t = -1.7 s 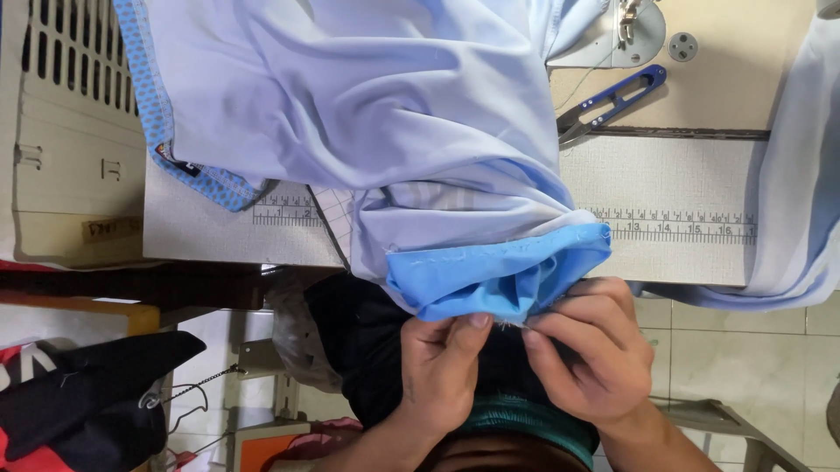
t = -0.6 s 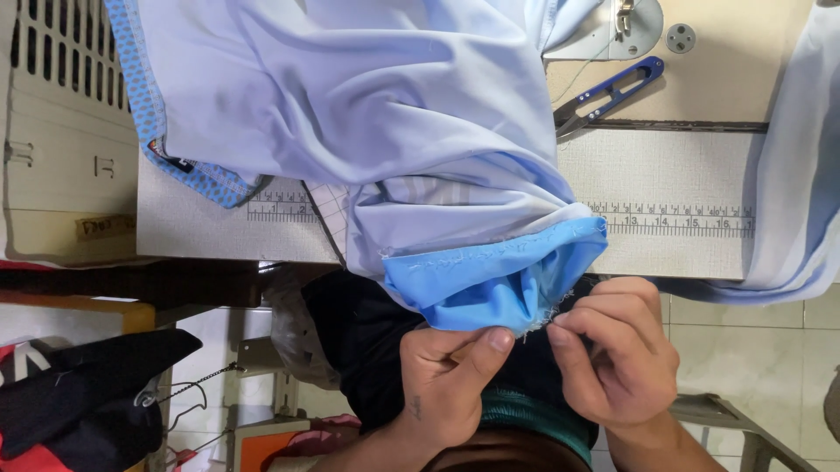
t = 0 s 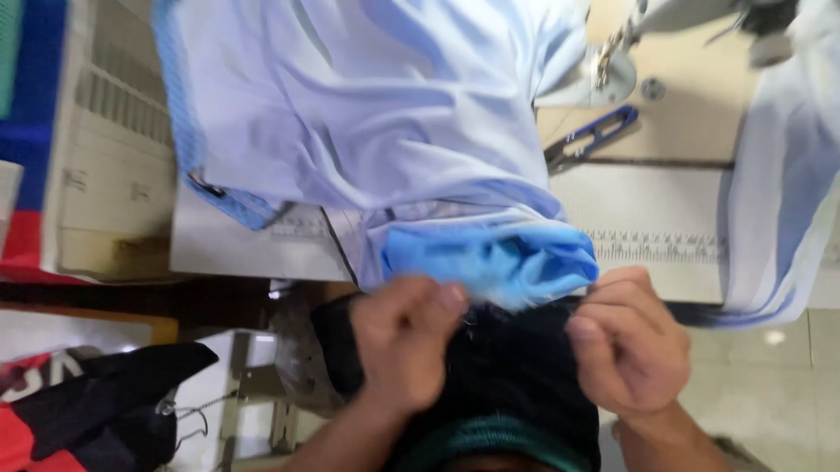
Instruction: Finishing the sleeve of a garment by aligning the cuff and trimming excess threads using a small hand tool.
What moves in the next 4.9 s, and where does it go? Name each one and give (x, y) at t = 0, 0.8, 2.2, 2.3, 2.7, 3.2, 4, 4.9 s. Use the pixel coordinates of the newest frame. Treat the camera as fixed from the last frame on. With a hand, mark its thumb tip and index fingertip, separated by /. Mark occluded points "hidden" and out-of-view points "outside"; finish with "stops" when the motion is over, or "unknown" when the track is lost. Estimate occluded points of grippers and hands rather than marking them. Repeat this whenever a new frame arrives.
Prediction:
light blue shirt with bright blue cuff: (394, 121) (333, 145) (351, 64) (355, 61) (353, 52) (358, 60) (358, 65) (361, 68)
left hand: (449, 274)/(423, 318) (404, 234)/(411, 265) (422, 220)/(447, 188) (424, 216)/(448, 186) (444, 208)/(443, 186) (450, 229)/(444, 228) (441, 231)/(439, 227) (465, 272)/(451, 267)
right hand: (575, 313)/(577, 318) (454, 241)/(440, 203) (559, 319)/(575, 313) (485, 283)/(504, 241) (475, 211)/(450, 175) (460, 216)/(458, 207) (467, 214)/(466, 219) (476, 211)/(473, 216)

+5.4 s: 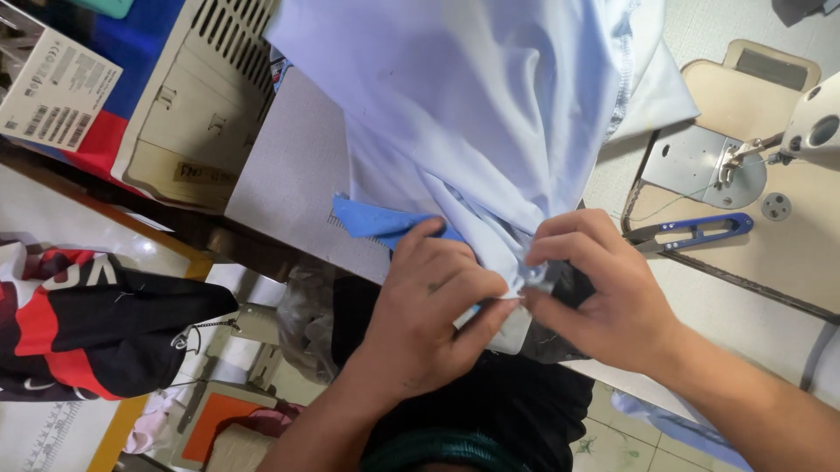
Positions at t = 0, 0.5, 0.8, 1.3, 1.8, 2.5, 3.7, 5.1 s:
left hand: (505, 294)/(495, 293) (518, 288)/(511, 286) (471, 234)/(466, 223) (500, 305)/(500, 304) (520, 301)/(519, 290) (497, 289)/(496, 291) (504, 291)/(504, 288) (474, 282)/(465, 273)
right hand: (522, 299)/(532, 262) (527, 299)/(536, 278) (550, 274)/(535, 276) (551, 285)/(531, 286) (543, 295)/(532, 288) (545, 292)/(536, 293) (539, 299)/(528, 296) (513, 302)/(509, 304)

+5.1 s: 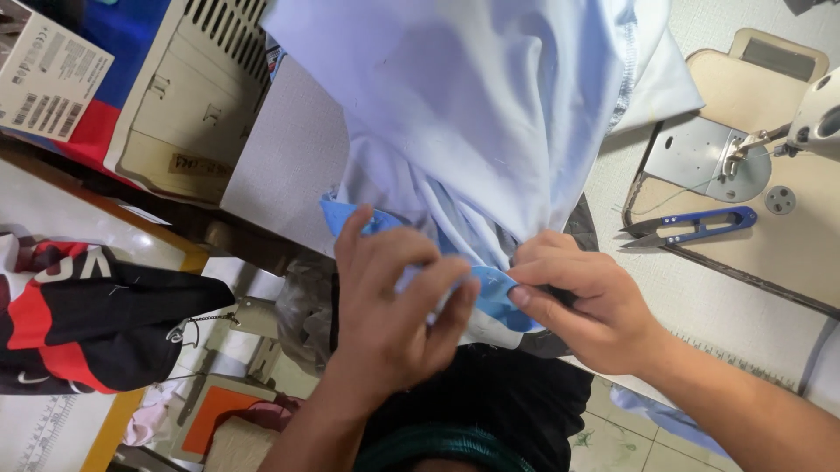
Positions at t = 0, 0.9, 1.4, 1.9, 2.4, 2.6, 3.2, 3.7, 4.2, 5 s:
left hand: (475, 274)/(465, 264) (461, 289)/(456, 261) (480, 297)/(474, 294) (490, 281)/(480, 287) (498, 291)/(493, 289) (479, 288)/(476, 289) (488, 298)/(488, 297) (492, 308)/(486, 285) (486, 337)/(475, 316) (486, 302)/(481, 305)
right hand: (514, 295)/(510, 296) (530, 287)/(513, 292) (524, 304)/(501, 296) (533, 300)/(498, 292) stops

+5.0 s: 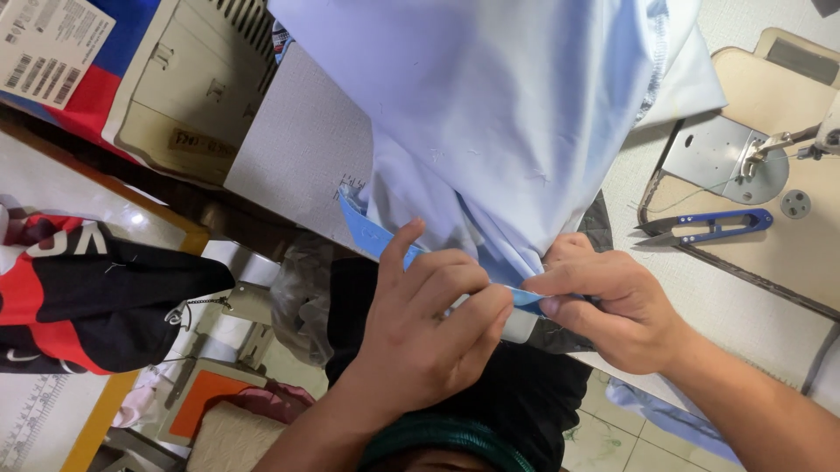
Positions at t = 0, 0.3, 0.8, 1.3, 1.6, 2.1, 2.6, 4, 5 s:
left hand: (502, 297)/(497, 299) (466, 291)/(457, 278) (483, 285)/(480, 287) (478, 289)/(474, 281) (472, 276)/(473, 278) (489, 282)/(495, 290) (497, 294)/(490, 294) (449, 273)/(452, 254) (476, 287)/(474, 290)
right hand: (547, 301)/(520, 300) (547, 303)/(519, 304) (495, 319)/(497, 280) (525, 298)/(502, 288) (524, 297)/(502, 287) (527, 297)/(504, 289) (525, 298)/(504, 292) (510, 311)/(505, 300) (514, 304)/(505, 304)

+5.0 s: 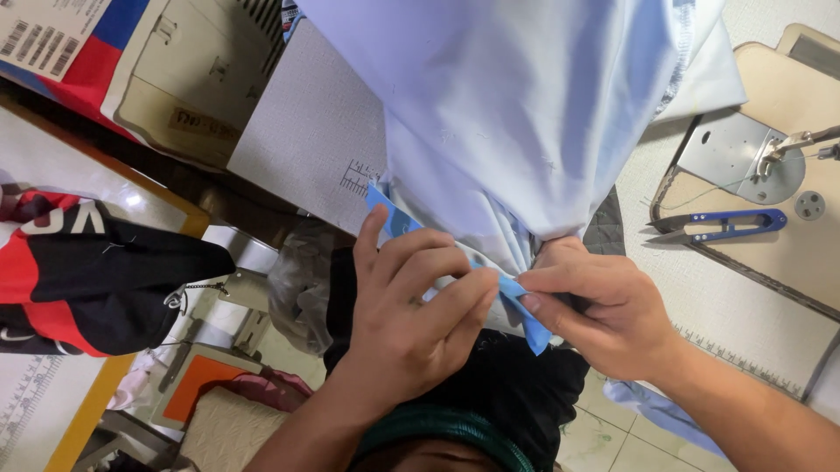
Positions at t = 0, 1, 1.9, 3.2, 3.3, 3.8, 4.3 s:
left hand: (488, 279)/(486, 283) (477, 287)/(471, 283) (494, 283)/(492, 285) (495, 287)/(506, 287) (493, 285)/(487, 288) stops
right hand: (524, 298)/(514, 298) (524, 298)/(511, 294) (516, 308)/(509, 272) (540, 302)/(506, 286) stops

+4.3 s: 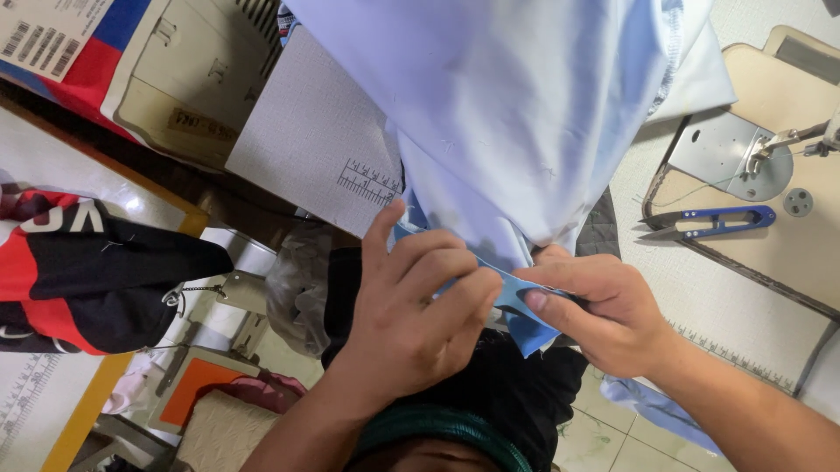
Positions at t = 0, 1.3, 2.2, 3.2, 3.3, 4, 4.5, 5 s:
left hand: (492, 278)/(488, 285) (482, 279)/(489, 278) (471, 307)/(472, 303) (481, 291)/(479, 290) (473, 292)/(470, 288) (472, 302)/(465, 304) (476, 286)/(470, 292) (481, 285)/(474, 295)
right hand: (531, 296)/(501, 281) (532, 297)/(508, 292) (511, 330)/(511, 266) (524, 304)/(505, 299) (523, 303)/(506, 300) (525, 304)/(506, 299) (515, 311)/(504, 303) (527, 302)/(500, 286)

